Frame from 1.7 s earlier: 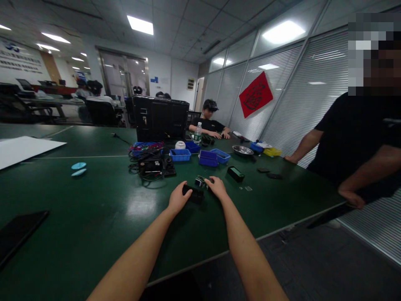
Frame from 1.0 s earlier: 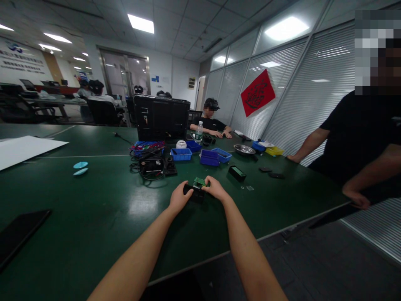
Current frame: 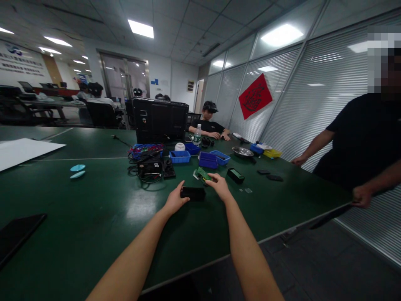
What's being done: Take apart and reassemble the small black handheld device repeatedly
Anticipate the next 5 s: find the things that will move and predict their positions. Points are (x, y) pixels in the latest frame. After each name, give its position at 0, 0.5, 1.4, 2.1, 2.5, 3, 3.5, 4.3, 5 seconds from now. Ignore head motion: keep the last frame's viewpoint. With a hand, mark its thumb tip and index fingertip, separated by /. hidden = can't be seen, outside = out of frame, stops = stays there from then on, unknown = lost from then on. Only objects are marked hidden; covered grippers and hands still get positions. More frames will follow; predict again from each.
black plastic device casing: (193, 194) (192, 195) (194, 195) (193, 194) (193, 193) (207, 183) (206, 182) (202, 182) (198, 180)
green circuit board with small screen: (203, 176) (193, 185) (194, 188) (193, 191) (193, 189) (208, 179) (206, 179) hidden hidden
right hand: (206, 182)/(206, 175) (201, 191)/(197, 184) (199, 194)/(197, 186) (198, 196)/(196, 187) (196, 196)/(196, 186) (212, 180)/(214, 180) (209, 182)/(212, 180) (203, 187)/(207, 179) (201, 187)/(201, 179)

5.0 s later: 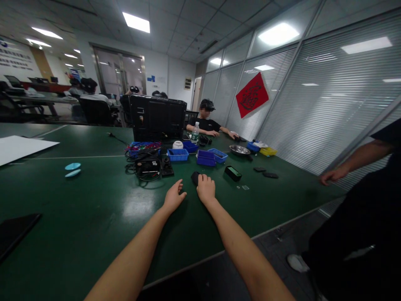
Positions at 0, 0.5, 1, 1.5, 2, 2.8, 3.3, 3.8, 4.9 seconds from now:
black plastic device casing: (196, 178) (193, 179) (195, 180) (189, 181) (184, 186) (157, 192) (87, 193) (67, 191) (179, 183)
left hand: (185, 194)/(182, 181) (185, 194)/(182, 180) (185, 194)/(182, 180) (184, 188)/(179, 179) (190, 191)/(181, 176) (160, 202)/(149, 185) (96, 197)/(73, 187) (79, 191)/(46, 190) (182, 187)/(172, 178)
right hand: (199, 185)/(199, 177) (192, 186)/(194, 179) (194, 185)/(200, 176) (191, 182)/(193, 179) (191, 180)/(187, 186) (192, 180)/(190, 185) (191, 181)/(189, 186) (191, 181)/(189, 186) (194, 179)/(191, 183)

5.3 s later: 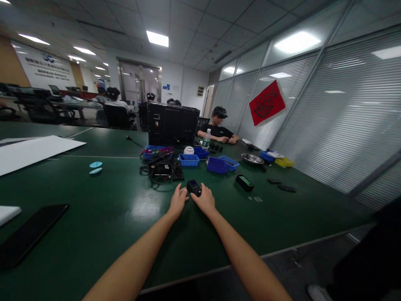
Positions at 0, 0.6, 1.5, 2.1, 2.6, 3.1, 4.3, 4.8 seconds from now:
black plastic device casing: (194, 188) (214, 184) (217, 183) (207, 181) (197, 191) (197, 190) (197, 195) (197, 197)
left hand: (185, 189)/(181, 184) (185, 190)/(181, 185) (186, 191)/(183, 185) (186, 191)/(183, 185) (187, 191)/(183, 186) (187, 191)/(183, 185) (193, 200)/(195, 193) (194, 201)/(195, 196)
right hand: (194, 193)/(202, 184) (212, 188)/(220, 185) (216, 187)/(223, 186) (209, 183)/(212, 181) (204, 186)/(204, 194) (202, 192)/(201, 187) (217, 187)/(221, 188) (215, 190)/(216, 184)

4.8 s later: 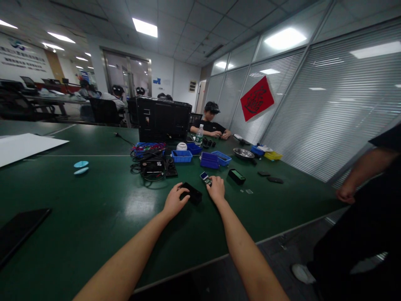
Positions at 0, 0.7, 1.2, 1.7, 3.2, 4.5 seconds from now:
black plastic device casing: (191, 192) (192, 195) (193, 196) (193, 197) (193, 195) (198, 182)
green circuit board with small screen: (206, 178) (200, 182) (199, 184) (208, 171) (193, 190) hidden
left hand: (187, 196)/(188, 192) (190, 199)/(188, 185) (190, 202)/(186, 185) (189, 202)/(186, 188) (185, 200)/(183, 183) (183, 197)/(181, 182)
right hand: (208, 185)/(210, 179) (201, 185)/(203, 182) (201, 189)/(202, 182) (211, 176)/(212, 173) (198, 195)/(195, 187) (200, 189)/(203, 181)

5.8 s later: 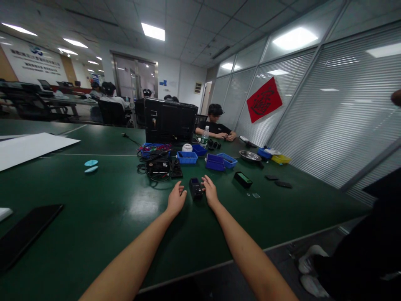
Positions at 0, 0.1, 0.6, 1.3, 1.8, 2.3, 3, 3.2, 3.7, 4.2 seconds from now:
black plastic device casing: (195, 187) (196, 188) (189, 190) (180, 190) (149, 192) (93, 190) (79, 189) (97, 191) (160, 191) (193, 188)
left hand: (184, 191)/(182, 181) (185, 191)/(182, 181) (194, 197)/(185, 180) (182, 199)/(174, 181) (151, 199)/(140, 184) (100, 195)/(81, 183) (90, 191)/(64, 186) (104, 193)/(83, 186) (165, 196)/(153, 184) unknown
right hand: (205, 181)/(205, 174) (202, 181)/(202, 173) (198, 181)/(192, 180) (206, 179)/(203, 183) (204, 180)/(203, 183) (203, 181)/(201, 184) (202, 180)/(201, 184) (202, 181)/(201, 184) (203, 181)/(201, 184) (199, 182)/(201, 179)

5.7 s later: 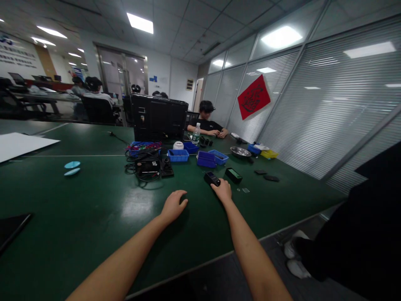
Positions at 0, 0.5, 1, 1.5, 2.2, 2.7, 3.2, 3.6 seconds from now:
black plastic device casing: (212, 180) (210, 173) (196, 188) (195, 188) (190, 195) stops
green circuit board with small screen: hidden hidden (212, 178) (212, 178) (213, 180) (205, 181) (203, 182) (201, 183)
left hand: (186, 200)/(187, 193) (185, 199)/(185, 190) (184, 199)/(184, 188) (185, 197)/(183, 185) (189, 203)/(189, 199) (188, 200)/(187, 190) stops
right hand: (212, 184)/(218, 180) (217, 175)/(213, 177) (204, 182)/(205, 186) (201, 184)/(202, 193) (219, 179)/(220, 180) (207, 185)/(211, 180) (205, 187)/(209, 183) (201, 189)/(205, 182)

